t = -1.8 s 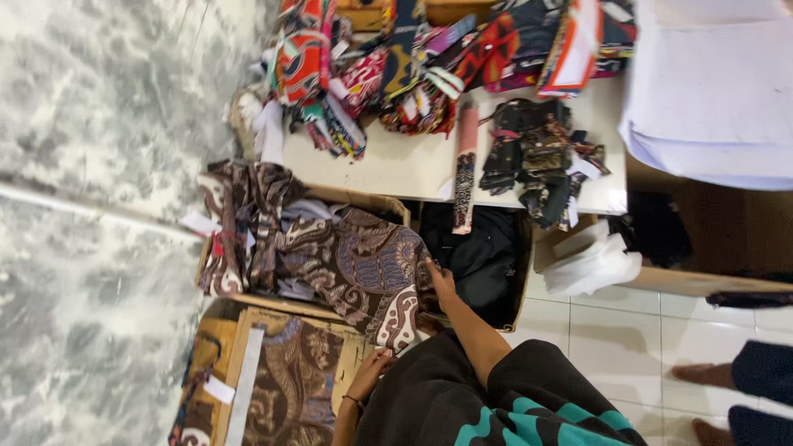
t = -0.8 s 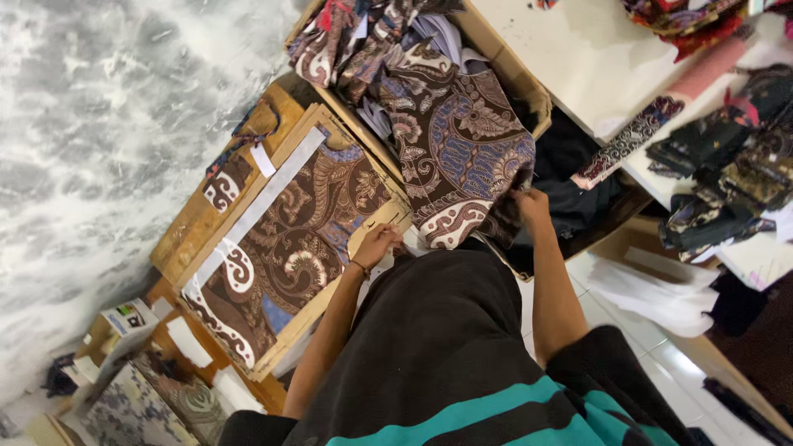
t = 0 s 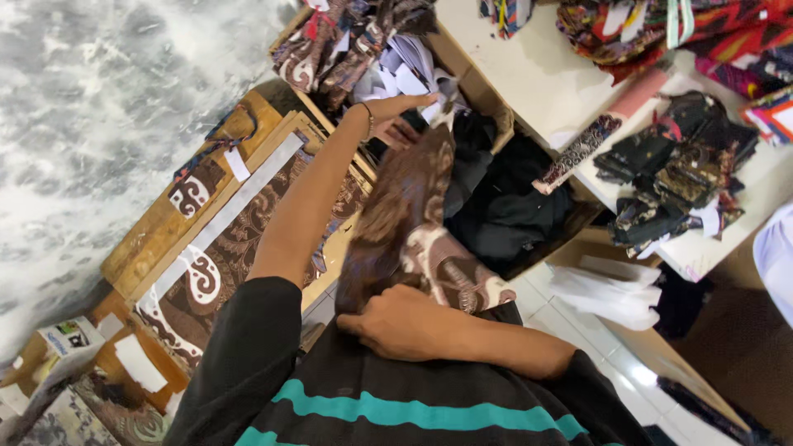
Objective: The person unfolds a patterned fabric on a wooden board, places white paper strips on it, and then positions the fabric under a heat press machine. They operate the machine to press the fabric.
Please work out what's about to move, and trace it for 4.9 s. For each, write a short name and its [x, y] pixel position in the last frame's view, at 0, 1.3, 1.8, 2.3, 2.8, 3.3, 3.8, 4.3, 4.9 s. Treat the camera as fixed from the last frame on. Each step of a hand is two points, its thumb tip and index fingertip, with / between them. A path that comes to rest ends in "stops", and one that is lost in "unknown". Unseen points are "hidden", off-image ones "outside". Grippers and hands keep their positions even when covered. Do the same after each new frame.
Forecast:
brown batik fabric panel: [409, 223] [553, 251] [463, 207] [439, 213] [425, 202] [428, 207] [439, 231] [321, 313] [284, 348]
left hand: [428, 97]/[418, 107] [428, 97]/[427, 97] [322, 179]/[319, 177] [349, 195]/[331, 190] [367, 172]/[355, 181] [352, 190]/[337, 176] [343, 242]/[344, 228] [240, 399]/[229, 393] [220, 423]/[221, 422]
right hand: [363, 340]/[343, 319] [703, 335]/[707, 316] [569, 313]/[570, 283] [530, 297]/[526, 268] [487, 197]/[504, 173] [525, 223]/[524, 208] [551, 213]/[545, 204] [476, 188]/[471, 187] [358, 214]/[358, 210]

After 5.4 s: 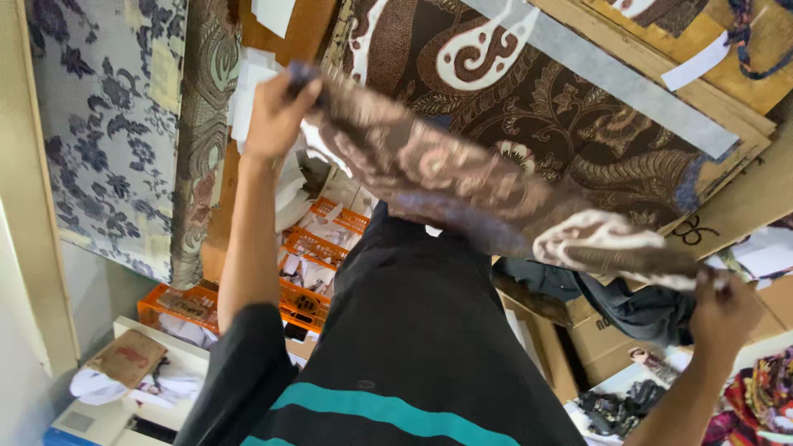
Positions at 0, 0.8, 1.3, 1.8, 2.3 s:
brown batik fabric panel: [477, 186] [519, 141] [528, 129] [521, 131] [514, 145]
left hand: [314, 90]/[320, 84] [379, 16]/[365, 16] [383, 3]/outside [402, 9]/outside [451, 155]/[437, 117]
right hand: [702, 282]/[706, 282] [719, 200]/[724, 199] [730, 181]/[726, 182] [704, 172]/[758, 170] [567, 184]/[604, 171]

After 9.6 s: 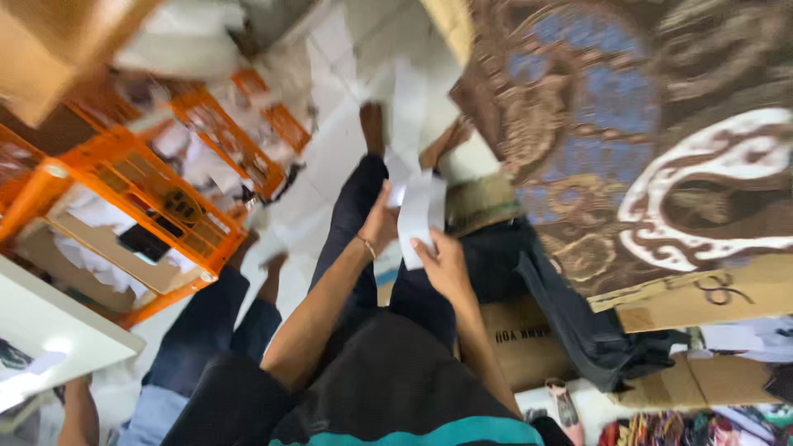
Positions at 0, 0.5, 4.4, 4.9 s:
brown batik fabric panel: [632, 136] [632, 136] outside outside
long white paper strip: [419, 204] [438, 173] [447, 99] [447, 99]
left hand: [389, 192]/[410, 210] [435, 87]/[455, 81] unknown
right hand: [412, 244]/[420, 246] [544, 278]/[529, 261] outside unknown

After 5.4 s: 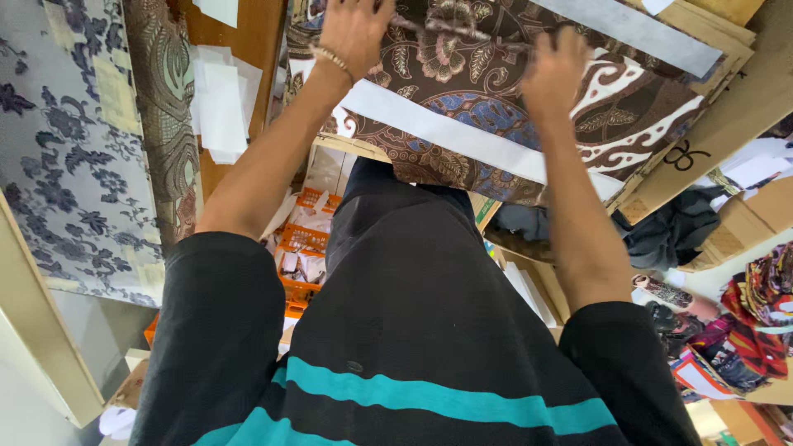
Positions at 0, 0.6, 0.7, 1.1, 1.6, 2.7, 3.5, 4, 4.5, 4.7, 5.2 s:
long white paper strip: [458, 136] [458, 136] [458, 136] [468, 127] [471, 130] stops
long white paper strip: hidden hidden hidden hidden hidden [506, 132] [559, 160] [553, 129] [556, 68] [564, 52] [534, 41]
left hand: [370, 23]/outside [329, 47]/[338, 21] [326, 64]/[327, 29] [335, 88]/[312, 77] [325, 81]/[321, 85] [496, 128]/[501, 114] [442, 111]/[409, 101] [375, 59]/[358, 51] outside outside outside
right hand: [540, 65]/[542, 46] [571, 145]/[577, 130] [555, 143]/[564, 127] [437, 126]/[440, 113] [422, 131]/[427, 116] [513, 139]/[515, 140] [645, 217]/[648, 206] [672, 207]/[676, 195] [681, 171]/[689, 154] [701, 138]/[712, 120] [679, 117]/[691, 112]

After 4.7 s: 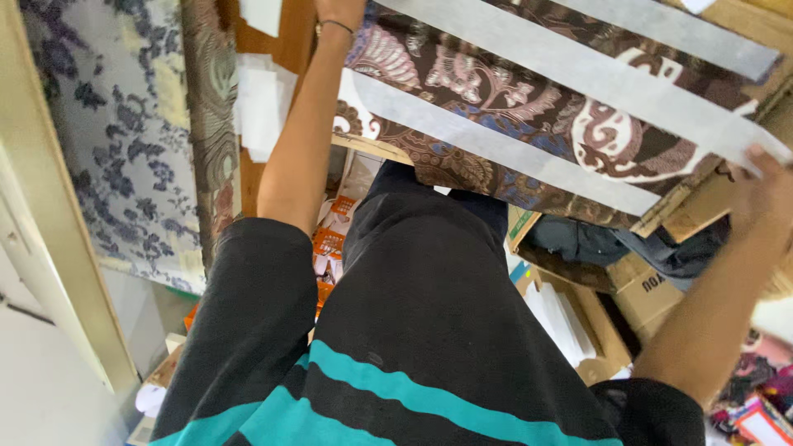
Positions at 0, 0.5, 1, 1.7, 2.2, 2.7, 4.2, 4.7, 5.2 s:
long white paper strip: [576, 64] [547, 56] [558, 44] [563, 40] [565, 37] [596, 32] hidden hidden hidden
left hand: outside outside outside outside outside [489, 100]/[491, 74] outside [441, 118]/[439, 91] [435, 116]/[438, 103]
right hand: [749, 150]/[764, 130] [727, 128]/[742, 122] [740, 114]/[766, 112] [741, 108]/[777, 105] [750, 109]/[786, 101] [582, 147]/[594, 122] [664, 135]/[681, 117] [558, 165]/[568, 159] [616, 172]/[618, 162]

